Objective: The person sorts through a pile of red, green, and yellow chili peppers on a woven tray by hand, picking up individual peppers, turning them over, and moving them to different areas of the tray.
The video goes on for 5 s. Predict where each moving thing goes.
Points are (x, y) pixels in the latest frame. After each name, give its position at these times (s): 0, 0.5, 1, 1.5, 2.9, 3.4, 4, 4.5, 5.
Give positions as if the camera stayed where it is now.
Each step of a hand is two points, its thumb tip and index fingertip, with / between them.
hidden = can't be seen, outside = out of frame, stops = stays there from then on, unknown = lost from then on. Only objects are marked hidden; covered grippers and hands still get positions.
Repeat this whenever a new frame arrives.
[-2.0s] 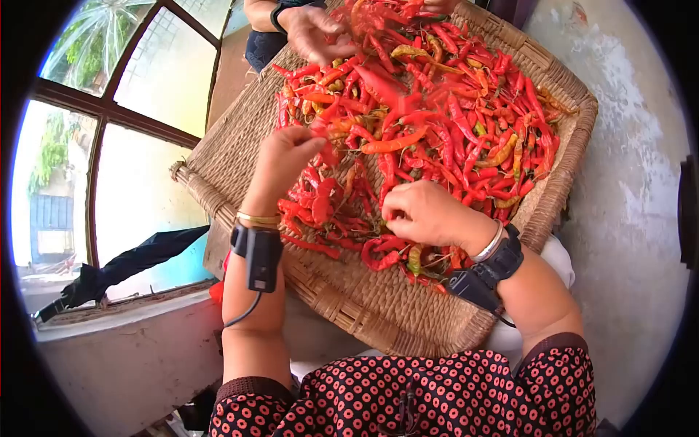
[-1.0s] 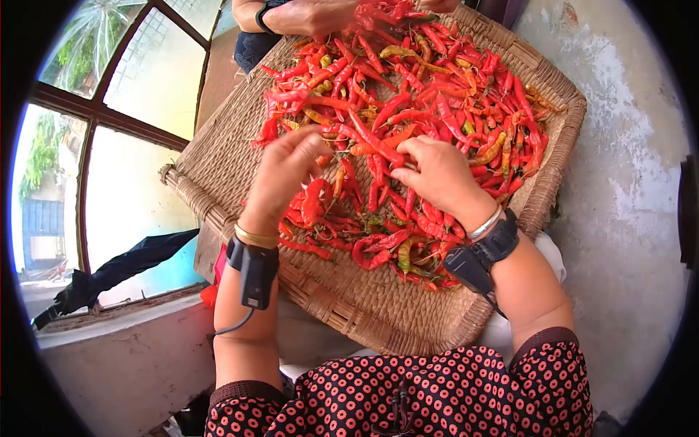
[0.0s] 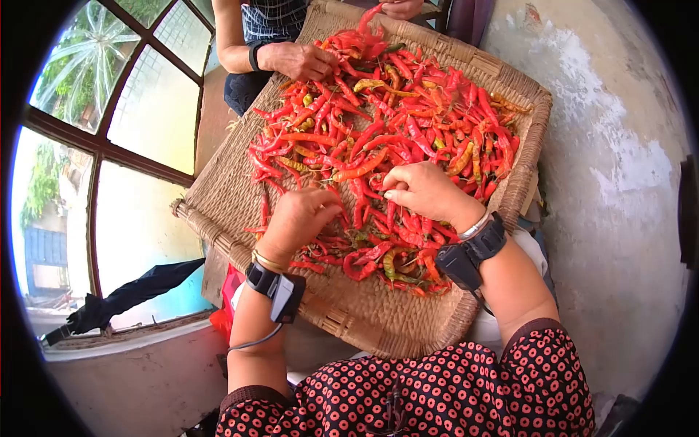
long orange-red chili pepper: (360, 168) (360, 168) (360, 168) (360, 168) (360, 168) (360, 168) (360, 168) (308, 156) (260, 138)
left hand: (334, 211)/(335, 199) (372, 266)/(368, 253) (391, 277)/(404, 255) (412, 254)/(412, 235) (389, 219)/(392, 203) (364, 208)/(365, 202) (359, 192)/(356, 177) (324, 173)/(323, 174) (271, 145)/(272, 143)
right hand: (390, 193)/(391, 184) (418, 212)/(416, 197) (441, 247)/(416, 235) (438, 246)/(420, 244) (395, 208)/(393, 202) (398, 237)/(398, 230) (408, 213)/(409, 206) stops

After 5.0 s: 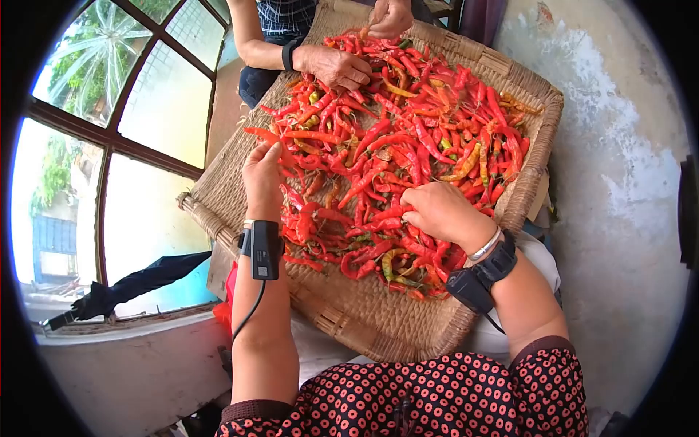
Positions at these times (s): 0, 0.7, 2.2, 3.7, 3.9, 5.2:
long yellow chili pepper: hidden hidden (372, 148) (289, 189) stops
tapered orange chili pepper: hidden hidden (410, 200) (403, 189) (377, 183) (378, 162)
left hand: (275, 142)/(276, 140) (378, 157)/(373, 146) (366, 169)/(363, 148) (395, 214)/(397, 213) (370, 207)/(370, 215) (365, 239)/(366, 225)
right hand: (407, 216)/(411, 206) (408, 217)/(416, 208) (404, 185)/(408, 187) (401, 186)/(398, 193) (412, 170)/(405, 173) (390, 226)/(373, 184)

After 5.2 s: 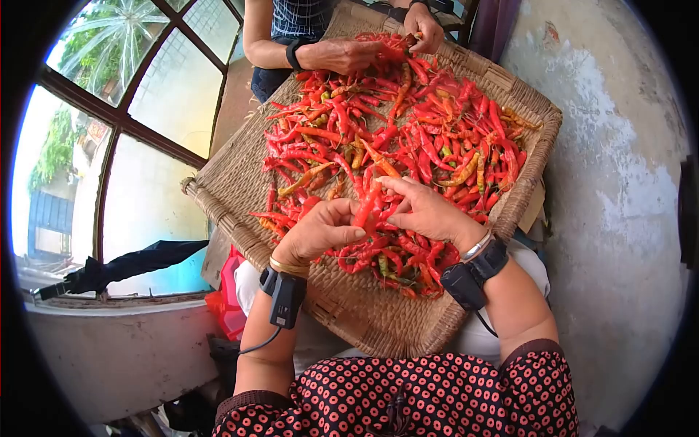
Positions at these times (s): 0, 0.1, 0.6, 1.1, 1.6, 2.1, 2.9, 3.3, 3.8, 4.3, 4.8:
left hand: (365, 231)/(367, 218) (368, 237)/(372, 223) (339, 158)/(333, 144) (321, 172)/(325, 177) (321, 208)/(325, 200) (373, 219)/(373, 209) (383, 166)/(378, 143) (361, 197)/(363, 180) (346, 151)/(353, 143) (382, 191)/(386, 165) (364, 215)/(361, 206)
right hand: (389, 222)/(376, 181) (388, 224)/(372, 188) (392, 217)/(395, 211) (399, 190)/(397, 172) (396, 200)/(396, 192) (397, 205)/(397, 194) (395, 195)/(397, 188) (412, 195)/(415, 185) (398, 209)/(401, 194) (404, 201)/(405, 193) (380, 195)/(383, 202)

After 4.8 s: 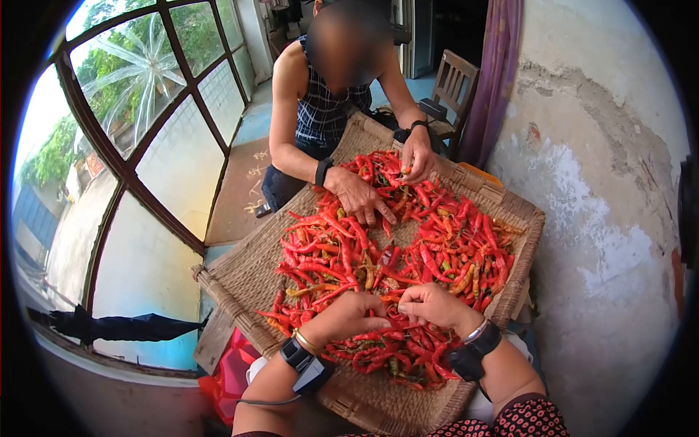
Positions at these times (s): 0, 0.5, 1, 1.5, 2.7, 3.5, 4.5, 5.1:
short yellow chili pepper: hidden hidden hidden hidden (408, 323) (394, 299) hidden hidden
yellow chili pepper with stem: hidden hidden hidden hidden (418, 326) (413, 307) (350, 233) hidden
long slender red chili pepper: hidden hidden hidden hidden hidden (335, 292) (335, 292) (369, 266)
left hand: (387, 327)/(383, 320) (367, 302)/(365, 286) (385, 315)/(384, 307) (386, 334)/(394, 319) (361, 264)/(365, 249) (388, 315)/(382, 323) (343, 252)/(350, 249) (355, 278)/(350, 273)
right hand: (399, 310)/(400, 315) (409, 323)/(412, 311) (397, 311)/(399, 311) (465, 268)/(471, 257) (406, 312)/(401, 309) (407, 283)/(403, 279) (417, 271)/(410, 267) (405, 282)/(400, 282)

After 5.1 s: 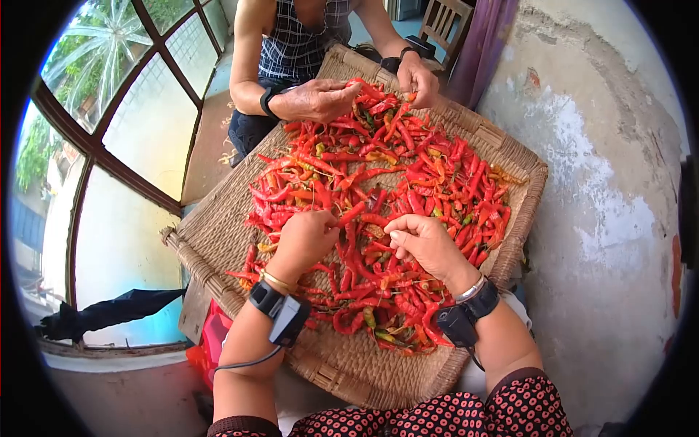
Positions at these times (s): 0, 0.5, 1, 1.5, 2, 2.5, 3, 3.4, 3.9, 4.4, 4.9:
bent yellow-orange chili pepper: hidden hidden hidden hidden (384, 255) (391, 246) (391, 246) (391, 246) (391, 246) (404, 255) (363, 208)
left hand: (333, 228)/(328, 223) (356, 243)/(353, 234) (374, 260)/(374, 247) (393, 269)/(396, 258) (375, 254)/(371, 264) (371, 200)/(362, 194) (384, 224)/(381, 225) (373, 212)/(357, 204) (377, 196)/(370, 201) (377, 247)/(376, 234) (345, 200)/(336, 197)
right hand: (392, 233)/(386, 233) (395, 237)/(391, 233) (401, 249)/(410, 242) (389, 252)/(390, 253) (400, 263)/(395, 245) (404, 269)/(400, 255) (408, 266)/(406, 254) (406, 267)/(407, 255) (403, 271)/(405, 259) (410, 264)/(412, 253) (412, 268)/(415, 257)

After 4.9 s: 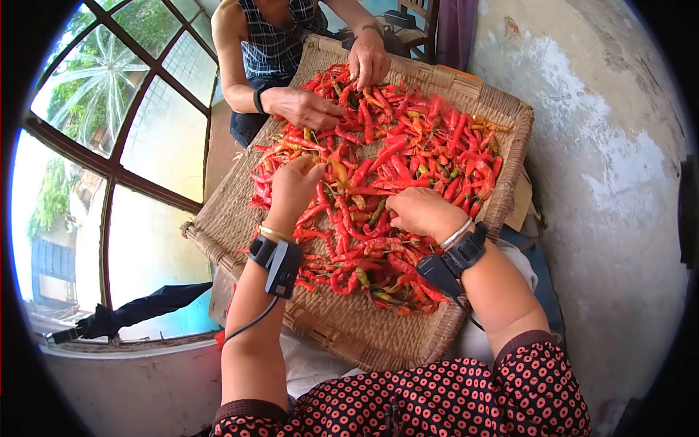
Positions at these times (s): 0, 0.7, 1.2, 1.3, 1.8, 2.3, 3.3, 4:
bent yellow-orange chili pepper: (340, 173) (339, 156) stops
thin red chili pepper: hidden hidden (369, 244) (372, 245) (310, 113) (301, 125) stops
left hand: (322, 168)/(317, 167) (340, 267)/(335, 260) (320, 272)/(319, 266) (319, 267)/(315, 260) (332, 245)/(327, 236) (337, 237)/(324, 230) (336, 231)/(326, 228) (325, 213)/(321, 201)
right hand: (396, 225)/(399, 214) (397, 250)/(394, 238) (392, 246)/(396, 240) (397, 245)/(401, 238) (359, 169)/(363, 141) (364, 200)/(367, 197) (364, 198)/(368, 198) (383, 207)/(388, 212)

